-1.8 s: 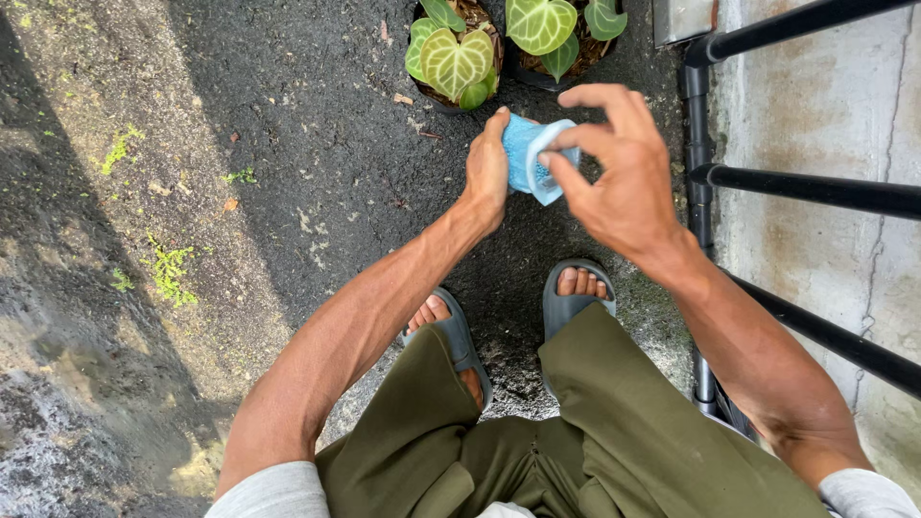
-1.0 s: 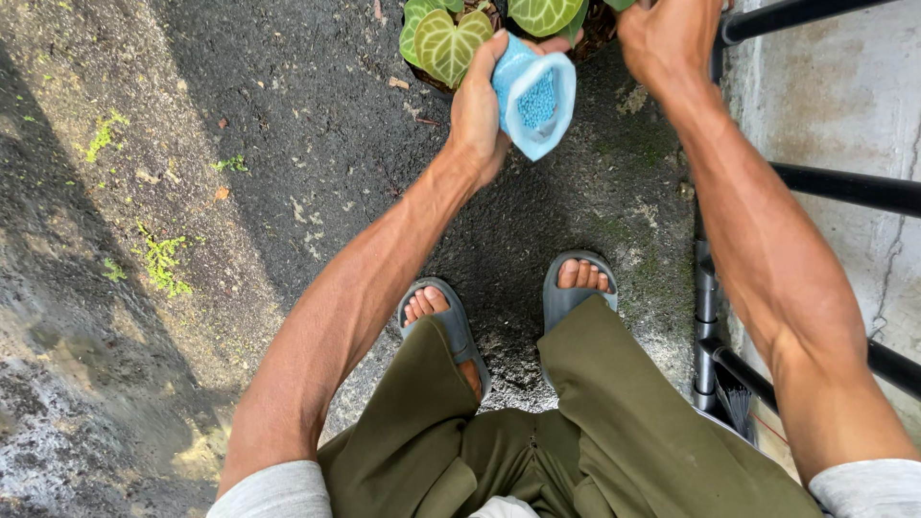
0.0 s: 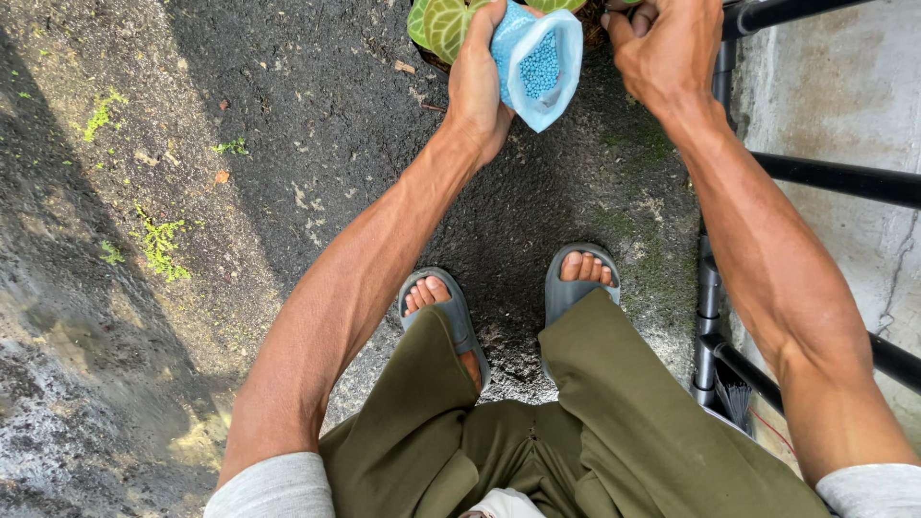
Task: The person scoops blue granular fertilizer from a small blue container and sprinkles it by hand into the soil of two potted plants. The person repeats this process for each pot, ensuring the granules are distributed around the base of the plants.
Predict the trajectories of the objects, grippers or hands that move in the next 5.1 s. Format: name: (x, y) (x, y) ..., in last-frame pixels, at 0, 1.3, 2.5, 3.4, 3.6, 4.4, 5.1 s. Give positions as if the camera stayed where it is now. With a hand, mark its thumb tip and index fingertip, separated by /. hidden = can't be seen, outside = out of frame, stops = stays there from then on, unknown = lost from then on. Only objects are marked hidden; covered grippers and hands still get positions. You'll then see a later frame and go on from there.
small plastic bag of blue fertilizer granules: (538, 66) (534, 80) (541, 128) (536, 137) (530, 137) (532, 143) (541, 139)
left hand: (495, 11)/(542, 21) (496, 23)/(545, 44) (507, 73)/(543, 94) (500, 85)/(537, 106) (493, 85)/(528, 105) (498, 91)/(533, 111) (504, 86)/(540, 112)
right hand: (623, 15)/(613, 14) (625, 28)/(618, 19) (618, 79)/(615, 76) (588, 51)/(579, 42) (643, 30)/(626, 31) (643, 1)/(625, 12) (628, 89)/(632, 95)

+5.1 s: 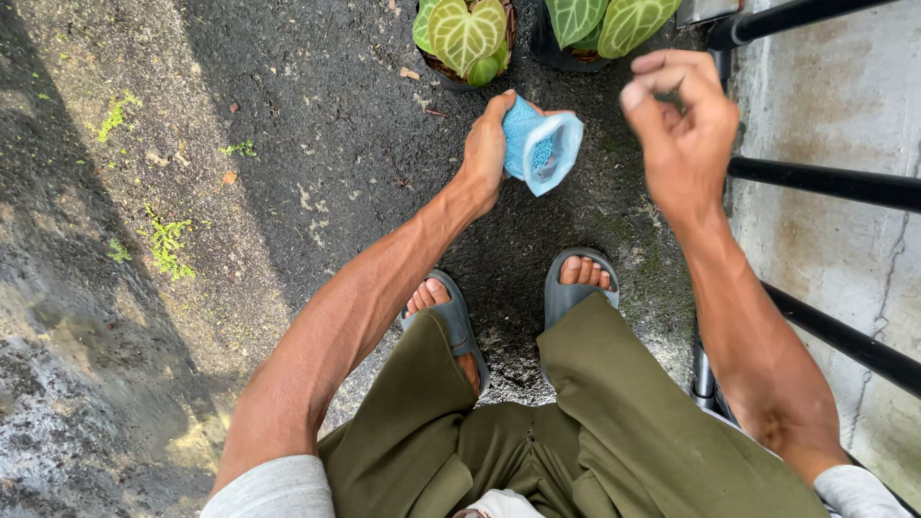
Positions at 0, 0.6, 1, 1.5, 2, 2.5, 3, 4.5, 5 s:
small plastic bag of blue fertilizer granules: (541, 145) (540, 133) (578, 142) (575, 139) (564, 120) (551, 76) (543, 63) (543, 70) (545, 129)
left hand: (506, 94)/(541, 119) (519, 89)/(549, 114) (561, 99)/(587, 123) (560, 94)/(593, 117) (531, 64)/(569, 89) (539, 5)/(585, 42) outside/(568, 18) (519, 2)/(568, 28) (523, 70)/(559, 95)
right hand: (625, 95)/(629, 101) (553, 147)/(562, 125) (593, 157)/(598, 135) (590, 149)/(586, 121) (684, 88)/(687, 83) (661, 50)/(664, 48) (624, 35)/(622, 33) (618, 47)/(618, 42) (674, 72)/(672, 70)

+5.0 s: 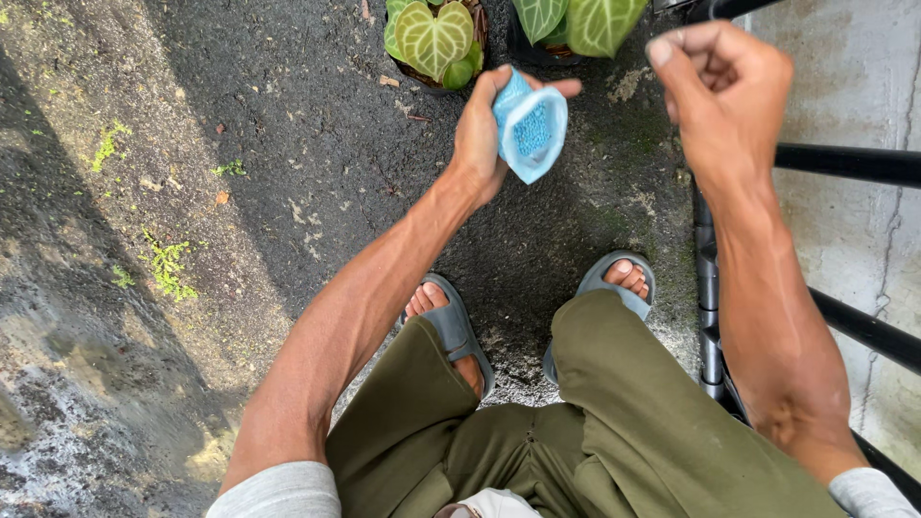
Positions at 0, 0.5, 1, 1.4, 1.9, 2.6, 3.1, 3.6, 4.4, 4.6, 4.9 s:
small plastic bag of blue fertilizer granules: (530, 127) (540, 140) (516, 146) (514, 146) (516, 153) (536, 145) (533, 154) (542, 147) (557, 82) (537, 54) (533, 49)
black polybag plant with large veined leaves: (567, 26) (567, 26) (564, 21) (580, 26) (591, 30) stops
left hand: (503, 69)/(541, 92) (510, 91)/(544, 109) (482, 101)/(516, 116) (480, 104)/(515, 119) (483, 109)/(518, 125) (498, 103)/(534, 119) (512, 115)/(544, 133) (522, 105)/(558, 121) (537, 9)/(582, 40) outside/(577, 12) outside/(572, 7)
right hand: (653, 60)/(652, 58) (585, 128)/(576, 117) (557, 75)/(558, 50) (608, 60)/(600, 57) (650, 42)/(643, 27) (585, 157)/(583, 152) (549, 177)/(545, 157) (557, 164)/(549, 151) (647, 98)/(650, 94) (622, 89)/(622, 84) (585, 47)/(583, 41)

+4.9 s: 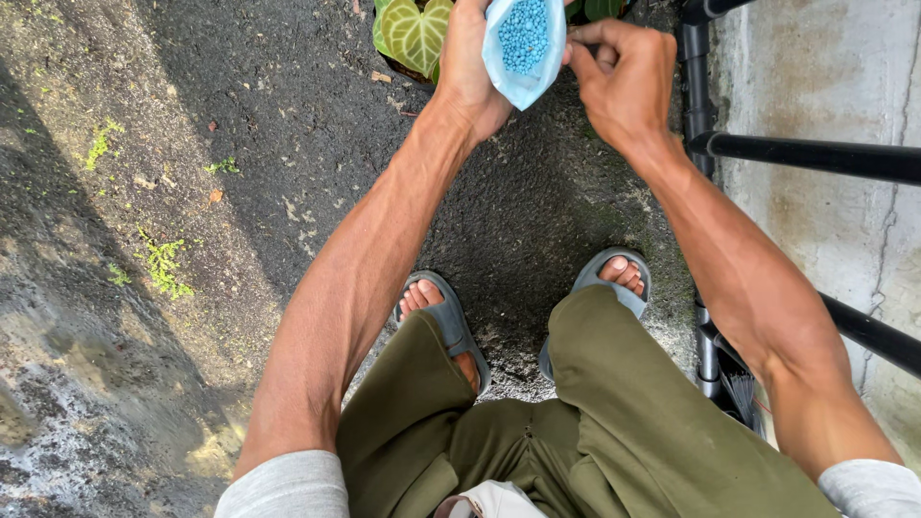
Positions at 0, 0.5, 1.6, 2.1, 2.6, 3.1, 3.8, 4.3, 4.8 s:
small plastic bag of blue fertilizer granules: (524, 43) (524, 46) (521, 49) (522, 48) (513, 80) (512, 173) (518, 176) stops
black polybag plant with large veined leaves: (591, 10) (591, 10) (591, 10) (591, 10) (577, 28) (559, 48) (552, 22) (549, 25) (570, 22)
left hand: outside outside/(554, 12) outside/(554, 10) outside/(555, 3) (488, 11)/(533, 36) (514, 115)/(536, 150) stops
right hand: (578, 41)/(575, 35) (604, 18)/(598, 23) outside/(620, 4) (613, 20)/(620, 29) (603, 23)/(588, 25) (664, 20)/(648, 17) outside (585, 43)/(579, 55) outside

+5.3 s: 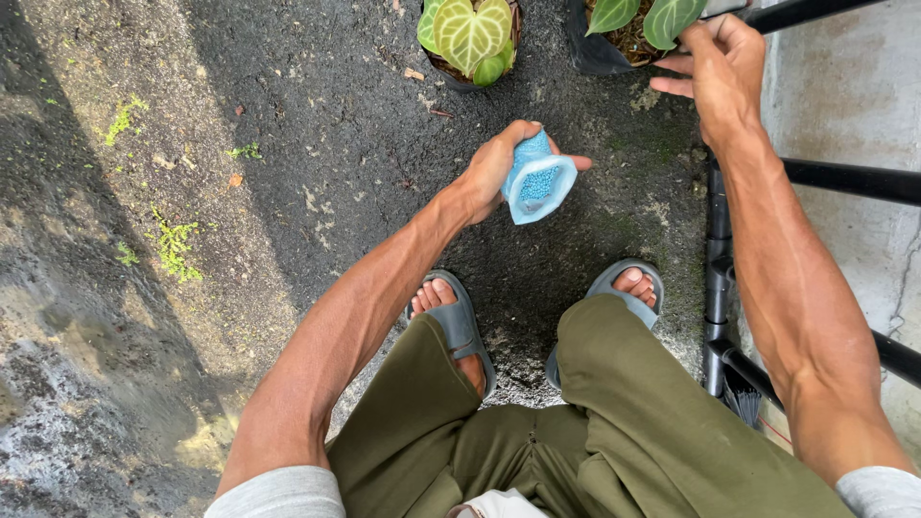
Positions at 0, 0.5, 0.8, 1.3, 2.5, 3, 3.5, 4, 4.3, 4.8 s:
small plastic bag of blue fertilizer granules: (537, 178) (535, 182) (536, 185) (541, 194) (561, 185) (556, 181) (544, 166) (553, 169) (548, 154) (545, 155)
black polybag plant with dark green leaves: hidden hidden hidden hidden outside outside outside (596, 10) stops
left hand: (532, 125)/(555, 157) (531, 127)/(553, 159) (530, 131)/(555, 161) (536, 143)/(561, 173) (558, 132)/(578, 159) (552, 130)/(574, 155) (536, 113)/(558, 137) (542, 116)/(565, 142) (526, 106)/(558, 126) (520, 107)/(552, 128)

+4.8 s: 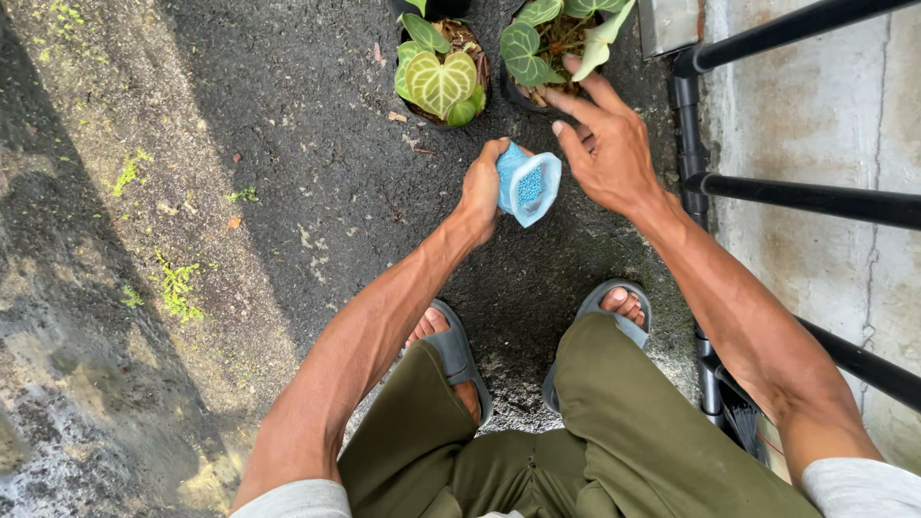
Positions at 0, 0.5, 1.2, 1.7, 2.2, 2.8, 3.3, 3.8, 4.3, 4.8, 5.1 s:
small plastic bag of blue fertilizer granules: (528, 184) (527, 185) (528, 188) (529, 188) (527, 188) (530, 181) (530, 175) (533, 177) (541, 164) (518, 148) (521, 150)
left hand: (501, 141)/(533, 159) (500, 142)/(531, 160) (502, 145)/(534, 164) (502, 147)/(533, 163) (502, 147)/(533, 164) (500, 140)/(532, 156) (505, 137)/(539, 154) (510, 142)/(542, 158) (512, 116)/(556, 134) (482, 101)/(529, 111) (487, 104)/(533, 114)
right hand: (562, 127)/(551, 95) (567, 117)/(555, 94) (564, 113)/(561, 82) (554, 101)/(550, 67) (566, 84)/(558, 61) (590, 105)/(586, 97) (540, 192)/(537, 178) (543, 191)/(534, 166) (604, 115)/(605, 112) (562, 77)/(563, 76) (573, 73)/(579, 75)

